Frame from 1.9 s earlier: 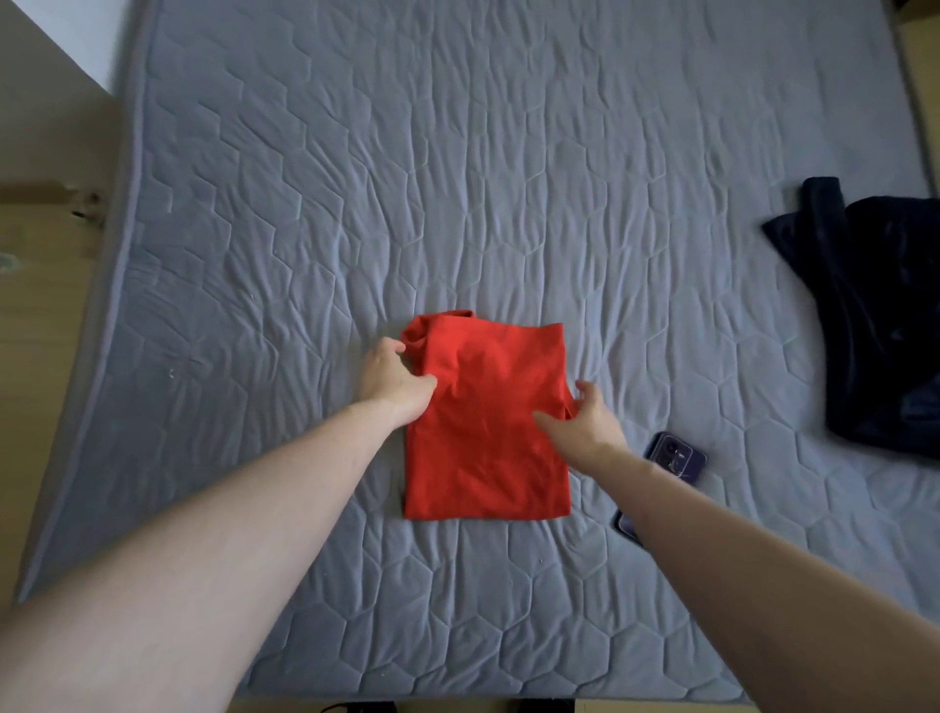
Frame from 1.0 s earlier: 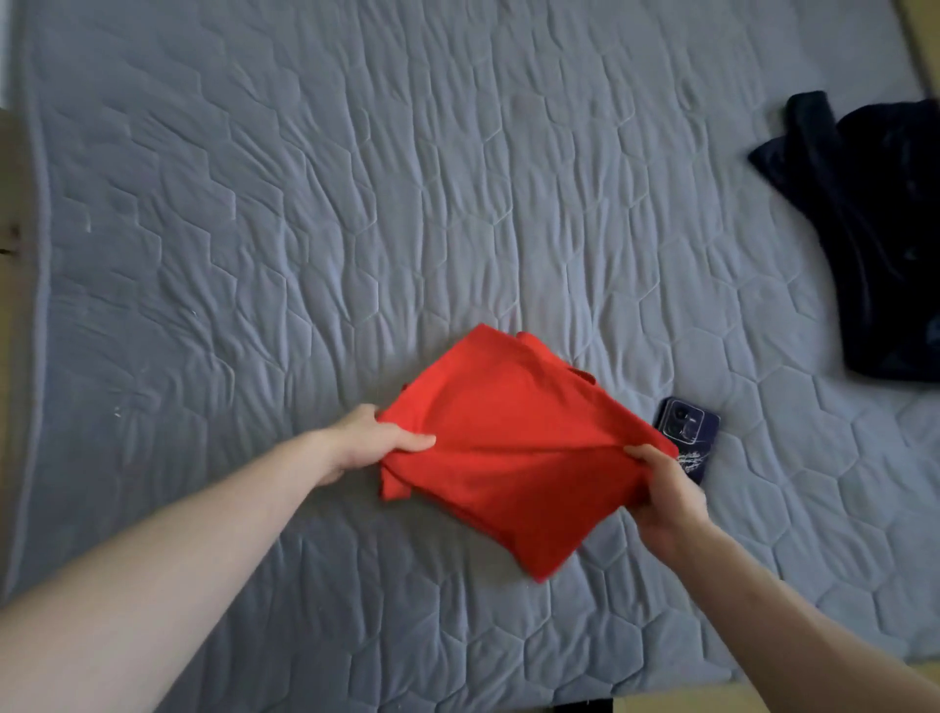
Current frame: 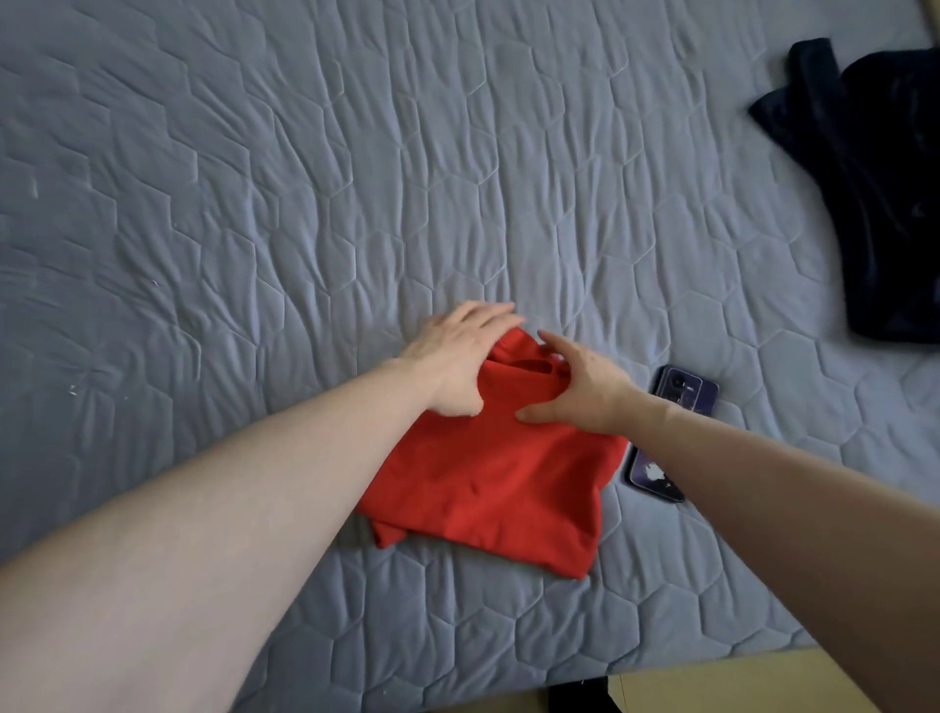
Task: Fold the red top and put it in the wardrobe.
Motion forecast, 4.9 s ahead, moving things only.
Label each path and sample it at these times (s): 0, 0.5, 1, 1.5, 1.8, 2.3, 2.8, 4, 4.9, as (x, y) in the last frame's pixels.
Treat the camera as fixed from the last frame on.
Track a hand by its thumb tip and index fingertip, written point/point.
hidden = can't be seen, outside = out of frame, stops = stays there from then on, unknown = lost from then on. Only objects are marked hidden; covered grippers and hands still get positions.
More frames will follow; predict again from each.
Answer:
red top: (495, 459) (494, 463) (499, 458) (490, 455) (494, 463) (496, 475) (483, 474) outside hidden
left hand: (474, 398)/(518, 312) (471, 398)/(446, 411) (430, 462)/(406, 454) (410, 463)/(400, 450) (406, 460)/(383, 446) (457, 459)/(440, 401) (402, 463)/(392, 470) outside unknown
right hand: (518, 416)/(540, 332) (562, 377)/(571, 349) (576, 435)/(581, 432) (503, 418)/(517, 369) (543, 396)/(552, 395) (570, 462)/(586, 450) (535, 424)/(564, 418) outside unknown

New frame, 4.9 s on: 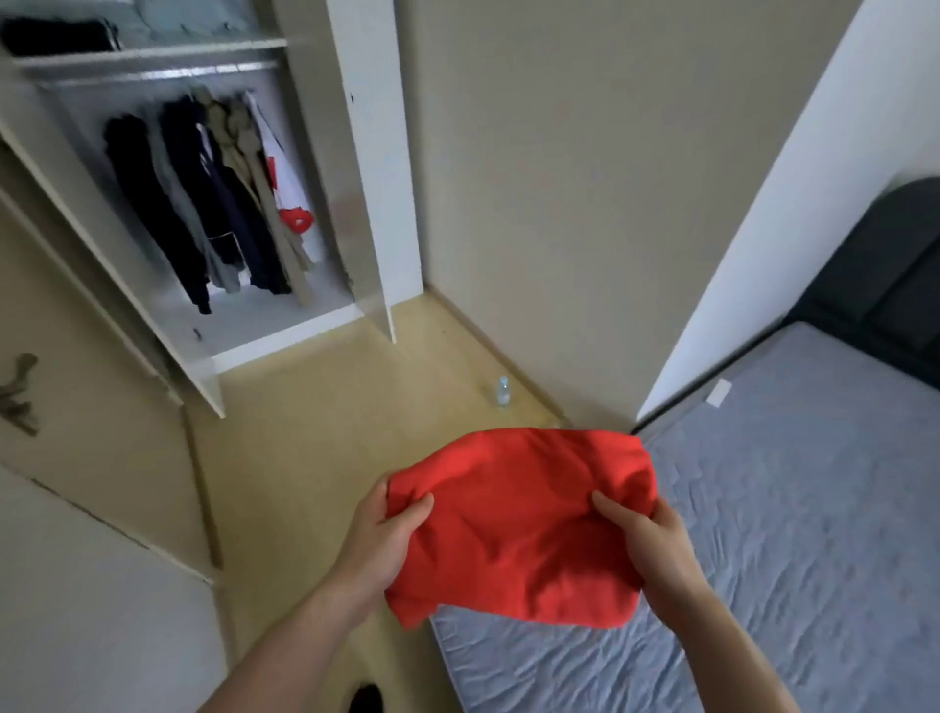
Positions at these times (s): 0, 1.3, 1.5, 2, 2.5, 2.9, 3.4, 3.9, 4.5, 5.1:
red top: (520, 526) (172, 108) (164, 58) outside outside outside outside (158, 7) (152, 7) (147, 7)
left hand: (431, 501)/(433, 484) (151, 131)/(150, 122) (138, 87)/(136, 81) (105, 15)/(101, 9) outside outside (125, 12)/(125, 11) (133, 12)/(126, 9) (162, 36)/(138, 31) (147, 24)/(138, 20)
right hand: (590, 497)/(593, 492) (262, 131)/(269, 132) (243, 84)/(251, 83) (201, 19)/(203, 18) outside outside (186, 5)/(189, 8) (200, 11)/(217, 0) (183, 19)/(179, 23) (163, 18)/(165, 13)

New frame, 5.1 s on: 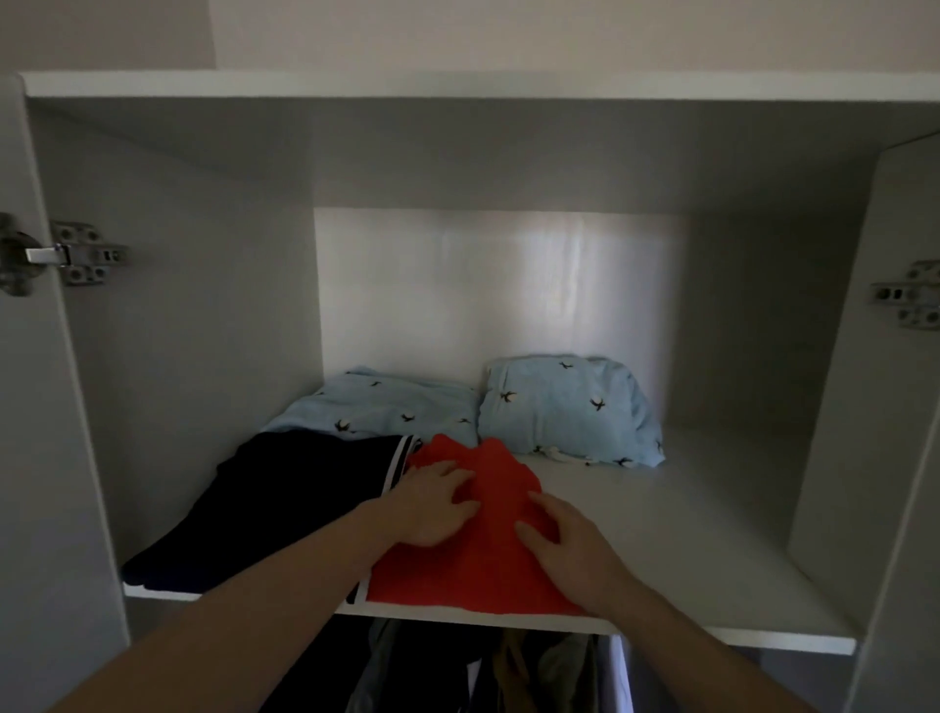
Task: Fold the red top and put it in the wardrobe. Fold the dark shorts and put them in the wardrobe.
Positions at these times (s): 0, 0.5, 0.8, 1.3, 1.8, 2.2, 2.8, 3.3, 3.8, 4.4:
left hand: (476, 500)/(468, 468) (466, 509)/(449, 482) (466, 511)/(449, 483) (482, 521)/(485, 495) unknown
right hand: (516, 519)/(525, 486) (524, 521)/(531, 503) (525, 524)/(536, 513) (578, 619)/(600, 585) unknown

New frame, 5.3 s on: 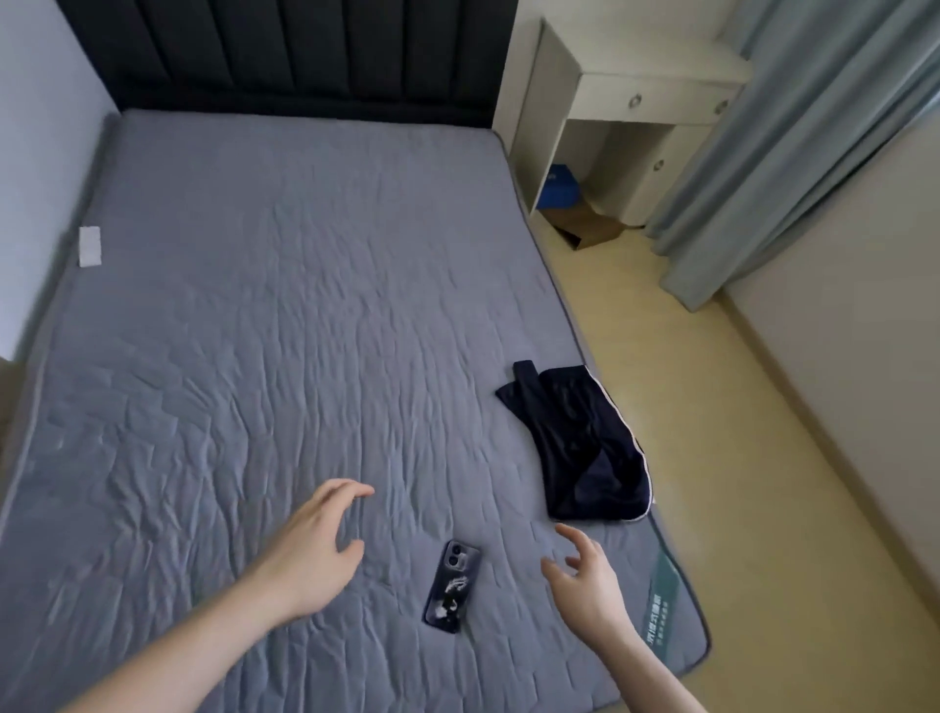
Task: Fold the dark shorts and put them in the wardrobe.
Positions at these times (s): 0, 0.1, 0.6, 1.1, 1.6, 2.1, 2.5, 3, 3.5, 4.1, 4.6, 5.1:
navy pants with white side stripes: (585, 444) (585, 444) (585, 444) (547, 430) (320, 513) (177, 547) (134, 545) (68, 510) (77, 561) (138, 576) (110, 623) (165, 536)
left hand: (360, 536)/(373, 489) (377, 535)/(387, 489) (409, 503)/(415, 466) (405, 507)/(412, 482) (258, 544)/(262, 540) (44, 545)/(31, 566) outside outside outside/(79, 643) outside (10, 712)/(11, 662) outside
right hand: (547, 560)/(556, 526) (540, 551)/(553, 519) (545, 498)/(562, 482) (517, 478)/(516, 463) (334, 499)/(326, 463) (134, 668)/(158, 569) (92, 597)/(162, 528) (108, 493)/(119, 534) outside (108, 591)/(132, 518) (36, 635)/(22, 646) (156, 477)/(157, 480)

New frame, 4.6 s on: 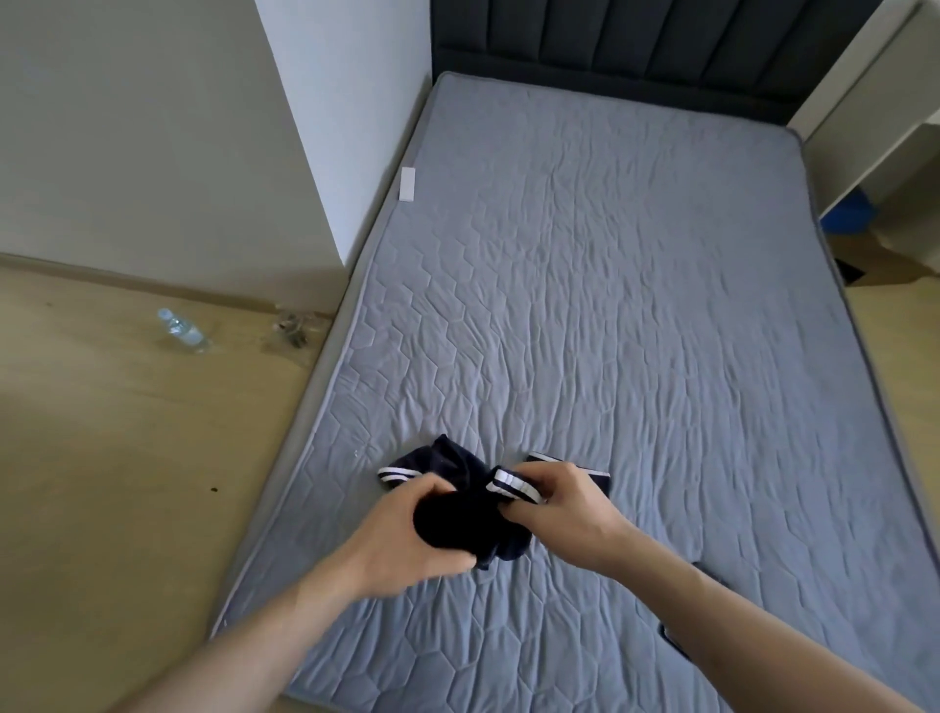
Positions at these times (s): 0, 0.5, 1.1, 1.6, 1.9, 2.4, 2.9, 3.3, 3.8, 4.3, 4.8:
navy pants with white side stripes: (473, 512) (507, 448) (569, 221) (511, 480) (502, 506) (539, 507) (549, 503) (536, 489) (540, 488) (567, 471) (556, 480)
left hand: (470, 563)/(458, 516) (429, 386)/(437, 385) (461, 26)/(460, 7) (407, 565)/(436, 566) (433, 606)/(462, 605) (554, 642)/(560, 663) (559, 644)/(593, 640) (471, 444)/(456, 435) (458, 411)/(458, 414) (533, 322)/(546, 320) (540, 443)/(543, 421)
right hand: (510, 504)/(500, 509) (602, 396)/(606, 400) (845, 129)/(839, 98) (602, 596)/(586, 578) (582, 667)/(561, 640) (633, 686)/(606, 647) (627, 635)/(607, 612) (541, 526)/(552, 512) (546, 520)/(549, 526) (608, 552)/(605, 554) (582, 576)/(581, 575)

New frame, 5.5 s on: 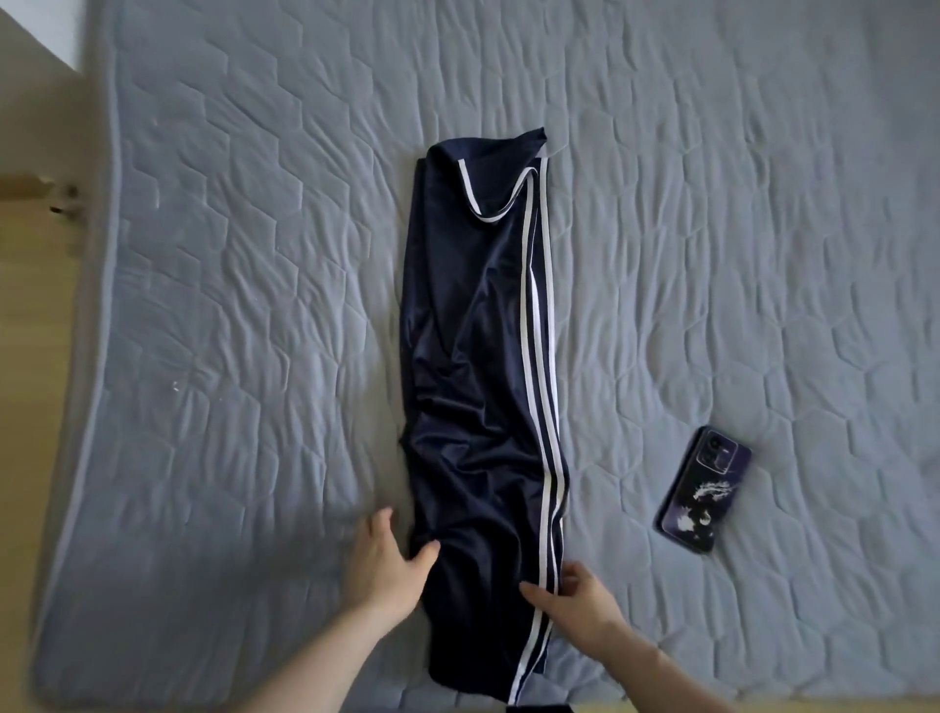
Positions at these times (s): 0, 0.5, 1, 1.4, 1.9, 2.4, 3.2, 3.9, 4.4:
navy pants with white side stripes: (482, 412) (478, 439) (478, 443) (481, 381) (480, 368) (477, 516) (480, 370) (476, 362) (489, 431)
left hand: (434, 536)/(387, 509) (450, 633)/(443, 618) (441, 592)/(419, 594) (416, 424)/(403, 423) (452, 459)/(423, 469) (422, 676)/(395, 677) (394, 268)/(424, 329) (516, 331)/(488, 230) (466, 382)/(449, 379)
right hand: (519, 587)/(548, 577) (535, 649)/(532, 650) (544, 600)/(571, 592) (580, 437)/(582, 432) (529, 475)/(555, 481) (559, 672)/(578, 680) (580, 277)/(573, 306) (509, 440)/(523, 449) (550, 405)/(561, 411)

